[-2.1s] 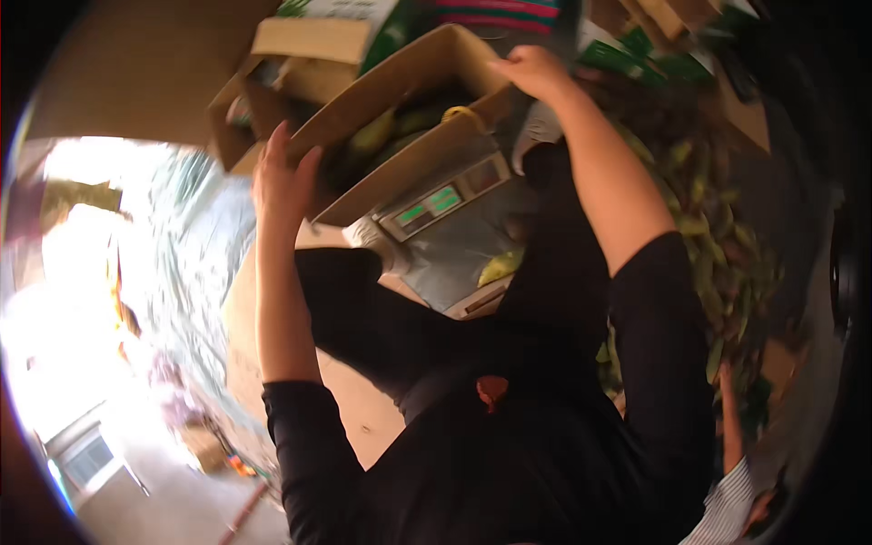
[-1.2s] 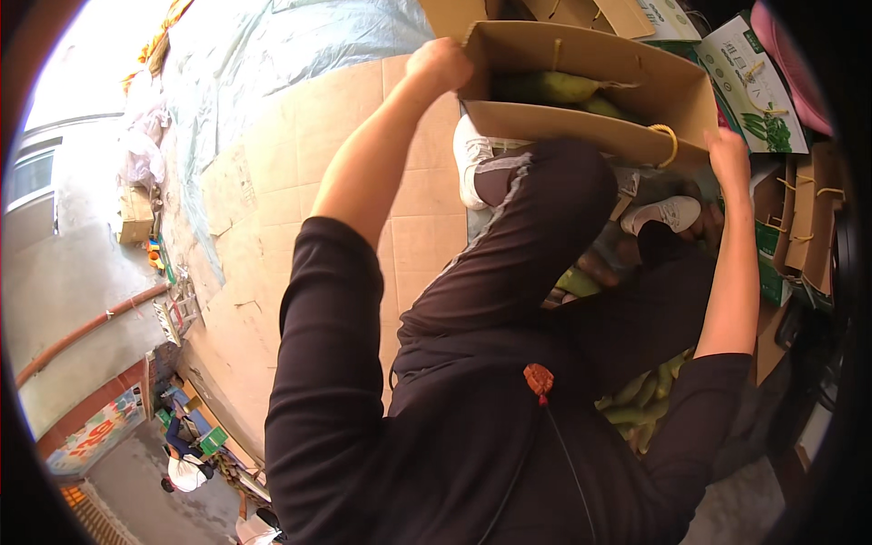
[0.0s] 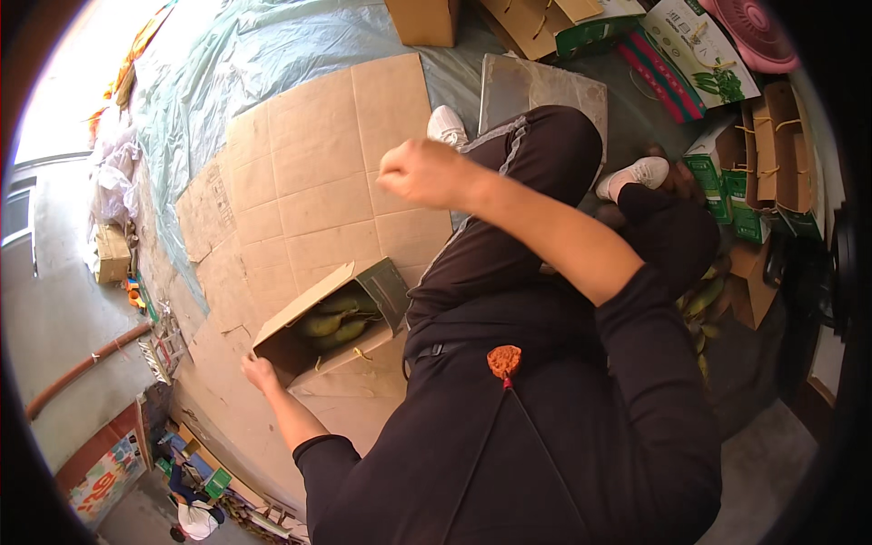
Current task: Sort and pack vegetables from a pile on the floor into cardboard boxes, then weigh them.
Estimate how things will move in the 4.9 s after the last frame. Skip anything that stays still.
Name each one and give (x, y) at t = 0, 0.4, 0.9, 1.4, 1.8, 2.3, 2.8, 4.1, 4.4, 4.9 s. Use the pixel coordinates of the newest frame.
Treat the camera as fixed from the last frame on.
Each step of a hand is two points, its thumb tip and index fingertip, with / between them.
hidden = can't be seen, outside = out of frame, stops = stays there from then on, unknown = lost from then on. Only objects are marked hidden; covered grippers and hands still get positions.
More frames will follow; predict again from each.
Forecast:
open cardboard gift box with rope handles: (792, 153) (792, 153) (792, 153) (792, 153) (792, 153) (792, 153) (796, 159) (699, 103) (646, 86) (579, 96)
left hand: (254, 356)/(249, 354) (354, 252)/(330, 241) (374, 302)/(383, 291) (352, 268)/(355, 260) (357, 223)/(358, 216) (520, 64)/(530, 53) (525, 99)/(534, 86) (609, 126)/(663, 95) (562, 100)/(591, 97) (524, 104)/(545, 100)
right hand: (383, 183)/(387, 183) (617, 109)/(607, 112) (735, 197)/(726, 196) (731, 224)/(725, 222) (734, 234)/(731, 232) (768, 207)/(768, 211) (779, 190)/(783, 209) (791, 200)/(774, 183) (751, 131)/(730, 124) (724, 221)/(714, 216)

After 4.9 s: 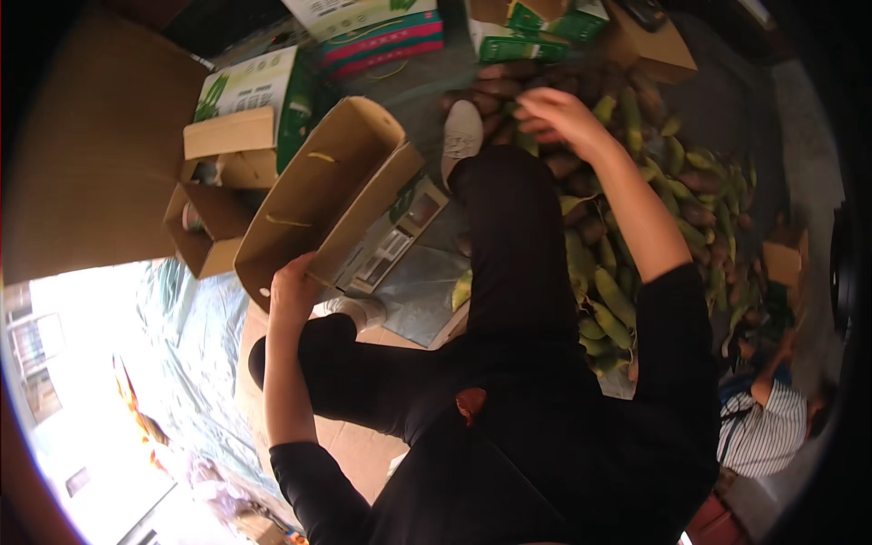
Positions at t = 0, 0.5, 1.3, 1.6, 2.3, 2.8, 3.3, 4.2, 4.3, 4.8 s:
open cardboard gift box with rope handles: (327, 204) (337, 209) (332, 193) (336, 189) (313, 206) (327, 199) (335, 194) (328, 198) (323, 199) (333, 203)
green radish: hidden hidden (604, 283) (617, 246) (271, 185) hidden hidden hidden hidden hidden
green radish: hidden hidden hidden hidden hidden hidden hidden (627, 294) (627, 294) (606, 289)
left hand: (306, 275)/(313, 248) (323, 275)/(325, 260) (311, 261)/(319, 244) (317, 258)/(328, 240) (312, 259)/(319, 244) (325, 252)/(325, 244) (326, 253)/(324, 243) (313, 257)/(316, 248) stops
right hand: (527, 99)/(520, 101) (587, 215)/(589, 211) (604, 300)/(614, 280) (607, 258)/(624, 236) (302, 197)/(278, 166) (321, 188)/(314, 166) (607, 163)/(613, 147) (635, 255)/(651, 236) (615, 261)/(623, 239) (614, 305)/(618, 285)

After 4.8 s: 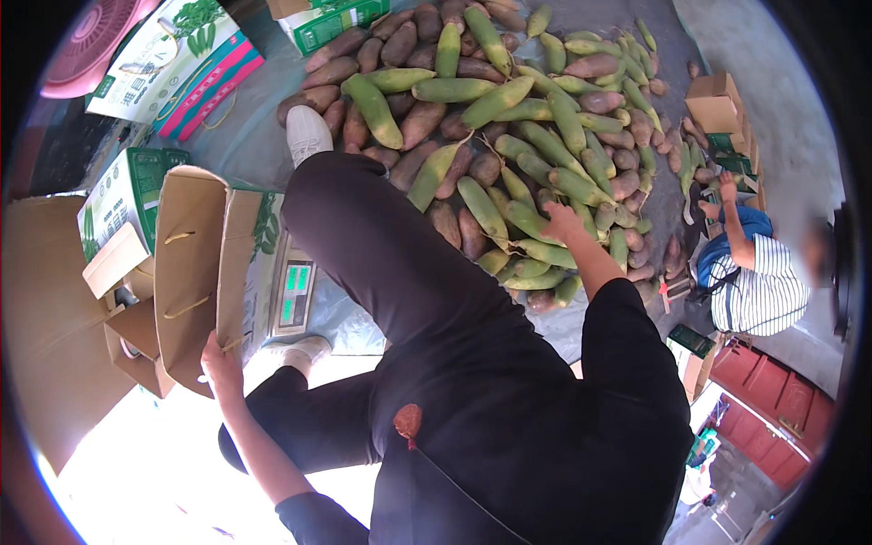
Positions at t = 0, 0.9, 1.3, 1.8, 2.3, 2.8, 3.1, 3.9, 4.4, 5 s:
open cardboard gift box with rope handles: (218, 277) (207, 279) (205, 269) (207, 297) (217, 270) (217, 276) (208, 274) stops
green radish: (531, 222) (282, 111) (202, 278) (216, 274) (228, 270) (228, 270) (228, 270) (228, 270) hidden hidden
pale green radish: (432, 174) (432, 174) (432, 174) (432, 174) (432, 174) (433, 172) (441, 164) (134, 219) (166, 298) hidden
right hand: (548, 233)/(544, 210) (332, 120)/(294, 74) (203, 293)/(195, 286) (180, 335)/(159, 322) (451, 108)/(450, 100) (471, 149)/(470, 142) (466, 142)/(474, 143) (352, 13)/(362, 41) (146, 288)/(159, 292) (246, 141)/(251, 140)

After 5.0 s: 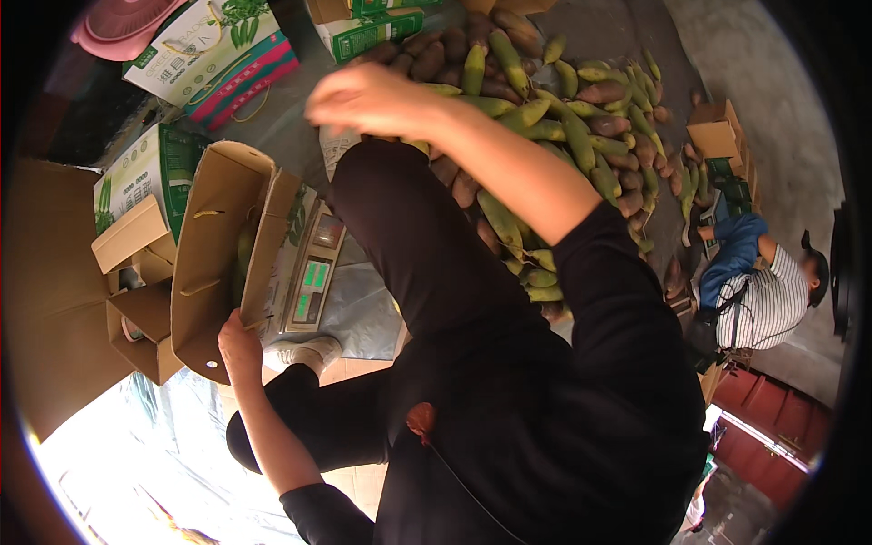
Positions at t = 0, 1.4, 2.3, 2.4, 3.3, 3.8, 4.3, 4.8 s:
green radish: (501, 225) (496, 208) (196, 164) (184, 183) hidden hidden (266, 212) (266, 212)
green radish: (591, 205) (591, 205) (591, 205) (591, 205) (591, 205) (587, 204) (583, 198) (555, 137)
right hand: (315, 114)/(315, 118) (514, 236)/(501, 236) (223, 174)/(203, 136) (213, 202)/(191, 163) (479, 170)/(480, 162) (584, 212)/(589, 191) (581, 202)/(577, 190) (554, 151)/(569, 119)

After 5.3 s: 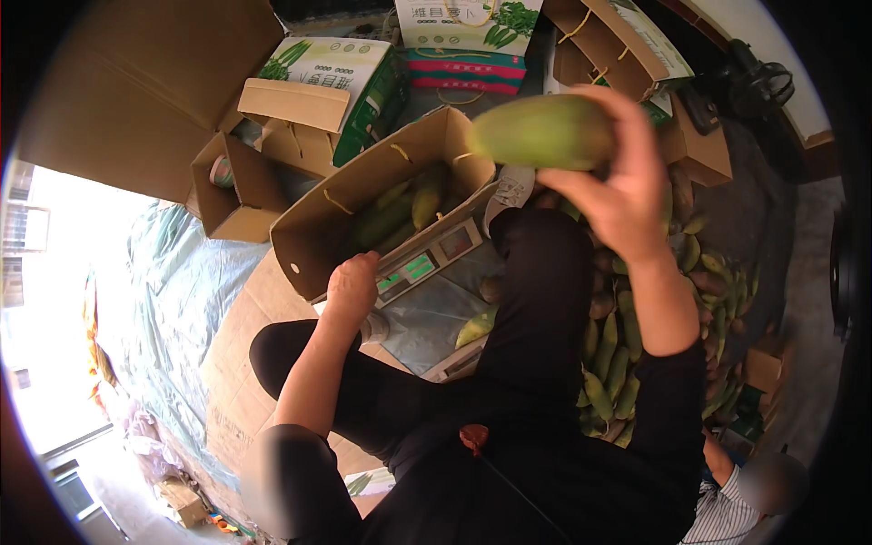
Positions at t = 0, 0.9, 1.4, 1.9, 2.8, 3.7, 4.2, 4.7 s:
green radish: (542, 132) (361, 209) stops
green radish: (597, 395) (597, 395) (597, 395) (586, 384) (637, 269) (370, 222) stops
left hand: (366, 275)/(373, 266) (352, 263)/(362, 256) (359, 263)/(365, 252) (355, 267)/(365, 255) (368, 273)/(375, 266) (351, 265)/(359, 257) (354, 263)/(358, 253) (357, 262)/(361, 253)
right hand: (550, 172)/(580, 98) (539, 172)/(534, 139) (597, 354)/(603, 344) (583, 374)/(587, 375) (670, 263)/(662, 258) (556, 161)/(547, 147) (580, 353)/(579, 354) (612, 369)/(624, 363)

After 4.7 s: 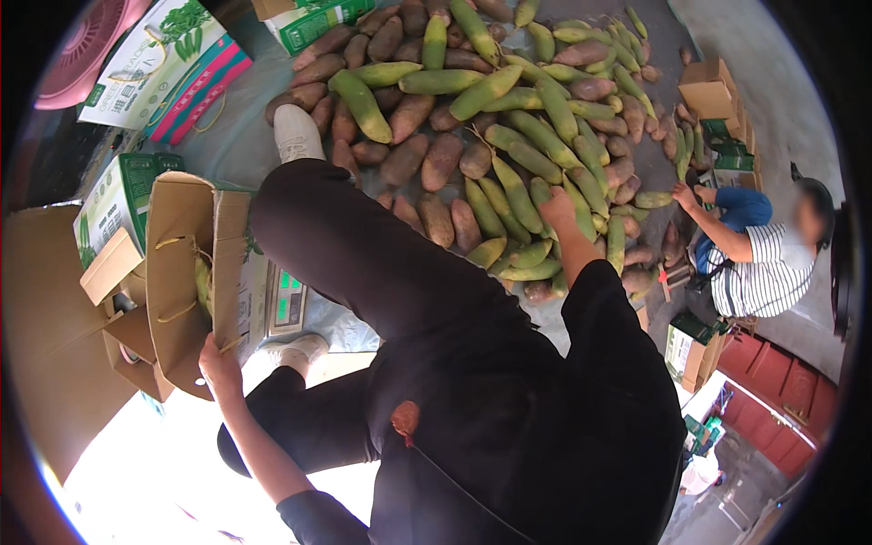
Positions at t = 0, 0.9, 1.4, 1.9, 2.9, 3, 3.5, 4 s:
green radish: (544, 202) (530, 186) (354, 61) (175, 241) (200, 244) stops
green radish: (518, 195) (518, 195) hidden hidden (486, 186) stops
left hand: (223, 344)/(221, 333) (227, 351)/(226, 334) (229, 345)/(229, 334) (228, 340)/(229, 333) (229, 345)/(217, 329) (234, 340)/(213, 321) (241, 353)/(201, 325) (240, 354)/(202, 325)
right hand: (540, 203)/(549, 187) (525, 195)/(534, 171) (392, 57)/(410, 8) (156, 221)/(148, 176) (475, 223)/(478, 225) (475, 217)/(481, 221) (467, 216)/(471, 223) (475, 224)/(476, 224)

